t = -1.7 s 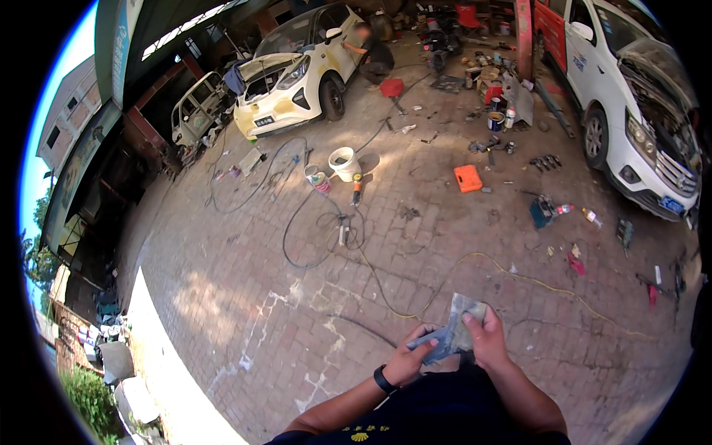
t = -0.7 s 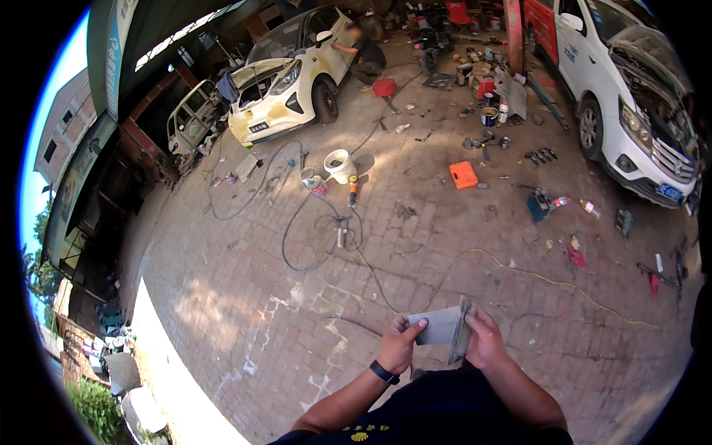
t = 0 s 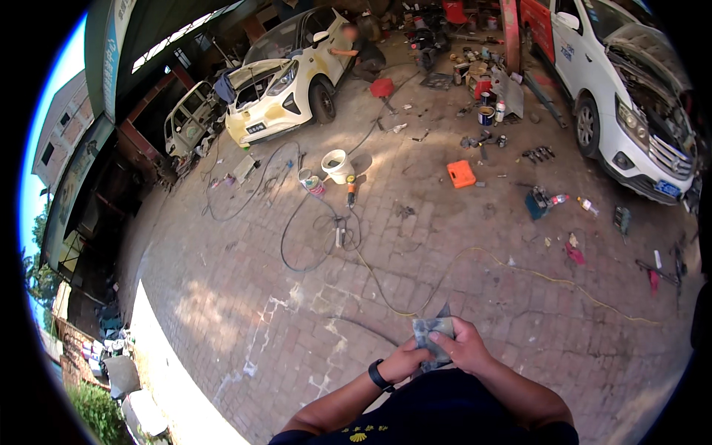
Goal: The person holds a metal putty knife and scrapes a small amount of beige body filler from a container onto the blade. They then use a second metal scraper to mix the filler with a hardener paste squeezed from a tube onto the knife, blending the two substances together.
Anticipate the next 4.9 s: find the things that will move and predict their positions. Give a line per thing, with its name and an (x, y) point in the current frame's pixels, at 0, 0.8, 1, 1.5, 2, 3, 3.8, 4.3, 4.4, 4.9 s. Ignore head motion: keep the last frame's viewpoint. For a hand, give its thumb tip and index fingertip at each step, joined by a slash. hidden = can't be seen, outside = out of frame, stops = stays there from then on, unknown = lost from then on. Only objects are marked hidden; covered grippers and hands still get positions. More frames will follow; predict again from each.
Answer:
clean blue-grey metal scraper: (437, 324) (430, 330) (431, 331) (437, 344) (412, 313) (441, 335) (432, 334) (440, 335) stops
filler-stained metal putty knife: (434, 339) (477, 302) (481, 297) (457, 313) (473, 302) (451, 339) (455, 320) (480, 299) (472, 304) (467, 305)
left hand: (431, 358)/(443, 332) (422, 335)/(431, 322) (427, 336)/(433, 325) (430, 334)/(428, 339) (401, 314)/(408, 310) (439, 340)/(442, 318) (438, 343)/(444, 316) (434, 347)/(445, 319) stops
right hand: (434, 335)/(433, 328) (482, 295)/(481, 290) (492, 290)/(493, 282) (466, 310)/(459, 308) (476, 303)/(475, 297) (454, 329)/(445, 319) (454, 317)/(454, 309) (476, 298)/(475, 291) (471, 301)/(470, 294) (468, 302)/(466, 295)

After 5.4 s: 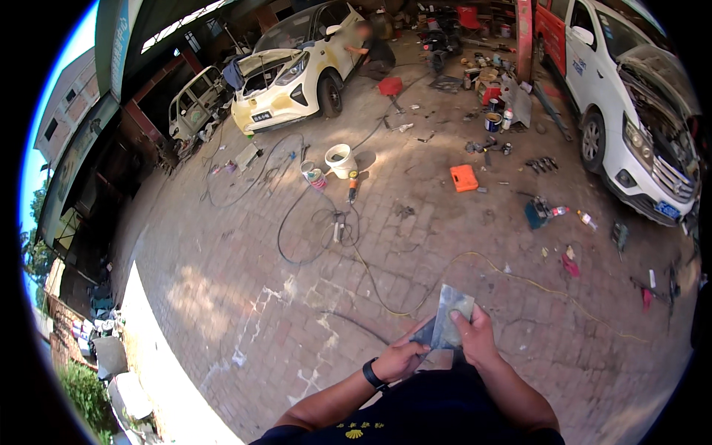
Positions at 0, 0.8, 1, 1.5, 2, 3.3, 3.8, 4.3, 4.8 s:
clean blue-grey metal scraper: (424, 335) (432, 332) (431, 340) (431, 340) (431, 339) (445, 355) (400, 304) (418, 316) (435, 327)
filler-stained metal putty knife: (451, 317) (460, 332) (464, 314) (434, 337) (452, 341) (476, 313) (467, 313) (440, 335) (459, 322)
left hand: (427, 346)/(440, 321) (424, 332)/(425, 322) (427, 340)/(427, 334) (431, 353)/(442, 328) (425, 334)/(429, 319) (437, 343)/(439, 344) (382, 306)/(395, 304) (439, 351)/(445, 324) (429, 332)/(424, 329)
right hand: (453, 315)/(451, 308) (462, 322)/(454, 312) (467, 310)/(465, 300) (436, 329)/(435, 320) (457, 325)/(447, 320) (493, 303)/(486, 298) (476, 306)/(474, 306) (438, 333)/(440, 324) (463, 314)/(463, 305)

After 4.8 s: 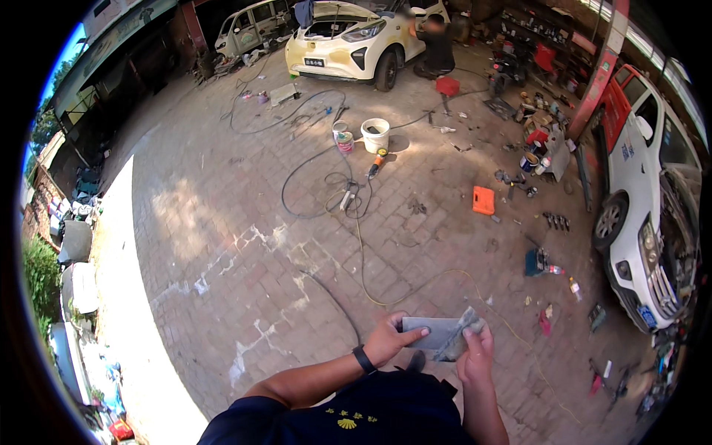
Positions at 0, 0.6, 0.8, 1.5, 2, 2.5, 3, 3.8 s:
clean blue-grey metal scraper: (432, 333) (423, 343) (419, 347) (429, 341) (427, 336) (428, 347) (428, 347) (435, 328)
filler-stained metal putty knife: (459, 336) (432, 342) (437, 338) (477, 328) (449, 355) (452, 332) (444, 356) (423, 344)
left hand: (425, 335)/(419, 331) (424, 357)/(438, 327) (423, 357)/(438, 327) (424, 342)/(432, 333) (422, 325)/(417, 331) (429, 346)/(438, 332) (422, 341)/(425, 329) (421, 347)/(434, 327)
right hand: (467, 330)/(468, 321) (432, 337)/(435, 328) (441, 332)/(444, 325) (488, 320)/(490, 315) (456, 339)/(456, 342) (456, 327)/(458, 319) (451, 343)/(445, 331) (426, 341)/(427, 333)

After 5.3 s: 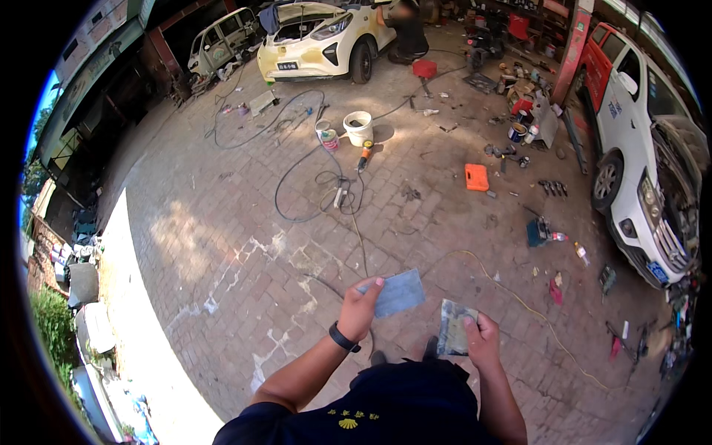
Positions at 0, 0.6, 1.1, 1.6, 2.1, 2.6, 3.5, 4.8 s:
clean blue-grey metal scraper: (395, 294) (429, 338) (423, 333) (439, 309) (443, 310) (428, 315) (430, 326) (424, 334)
filler-stained metal putty knife: (456, 328) (446, 334) (459, 316) (429, 330) (431, 332) (463, 322) (476, 310) (444, 333)
left hand: (385, 283)/(393, 284) (421, 325)/(440, 317) (426, 335)/(432, 325) (425, 344)/(439, 320) (429, 340)/(443, 318) (421, 318)/(424, 308) (431, 322)/(436, 321) (425, 335)/(444, 323)
right hand: (465, 318)/(462, 320) (446, 330)/(441, 316) (462, 312)/(464, 300) (432, 327)/(432, 315) (434, 329)/(435, 317) (467, 316)/(463, 305) (480, 311)/(479, 304) (445, 328)/(443, 319)

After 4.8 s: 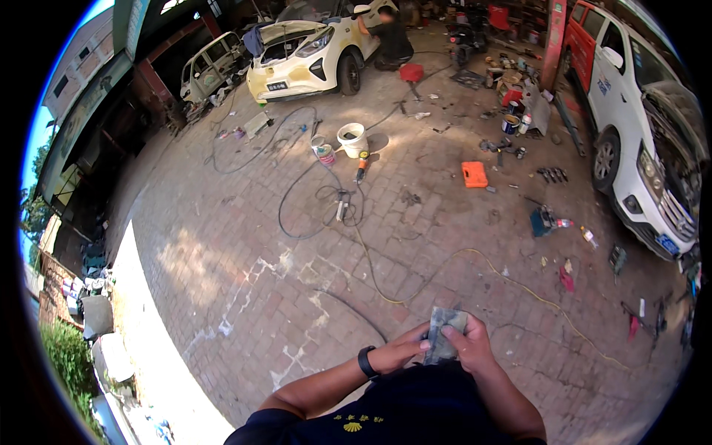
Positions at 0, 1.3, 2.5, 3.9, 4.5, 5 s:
clean blue-grey metal scraper: (425, 337) (450, 314) (429, 324) (237, 259) (206, 224) (182, 202)
filler-stained metal putty knife: (445, 335) (441, 335) (455, 312) (255, 249) (216, 213) (180, 196)
left hand: (425, 337)/(445, 324) (437, 342)/(448, 328) (425, 332)/(434, 314) (236, 262)/(239, 254) (207, 223)/(213, 220) (181, 200)/(185, 198)
right hand: (446, 330)/(444, 320) (440, 330)/(441, 326) (457, 309)/(458, 297) (251, 245)/(257, 246) (214, 210)/(219, 210) (180, 195)/(185, 195)

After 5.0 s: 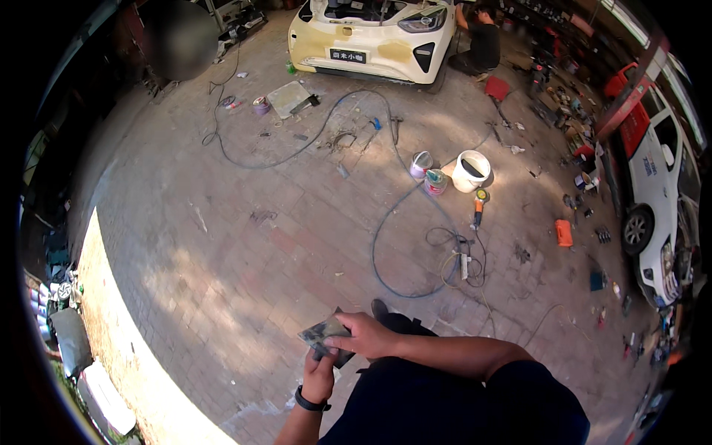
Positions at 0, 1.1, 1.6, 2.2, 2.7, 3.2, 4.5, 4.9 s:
clean blue-grey metal scraper: (339, 352) (250, 124) (232, 96) (218, 79) (221, 79) (221, 74) (223, 81) (235, 75)
filler-stained metal putty knife: (324, 335) (277, 124) (240, 94) (232, 69) (234, 78) (235, 74) (231, 80) (240, 73)
left hand: (331, 346)/(337, 337) (241, 127)/(251, 127) (228, 90)/(243, 94) (219, 77)/(220, 79) (217, 82)/(228, 75) (222, 72)/(231, 72) (224, 77)/(235, 78) (231, 76)/(234, 77)
right hand: (330, 338)/(332, 326) (277, 120)/(279, 119) (242, 90)/(241, 91) (233, 66)/(234, 68) (234, 76)/(238, 77) (235, 72)/(239, 73) (232, 77)/(238, 77) (240, 70)/(246, 70)

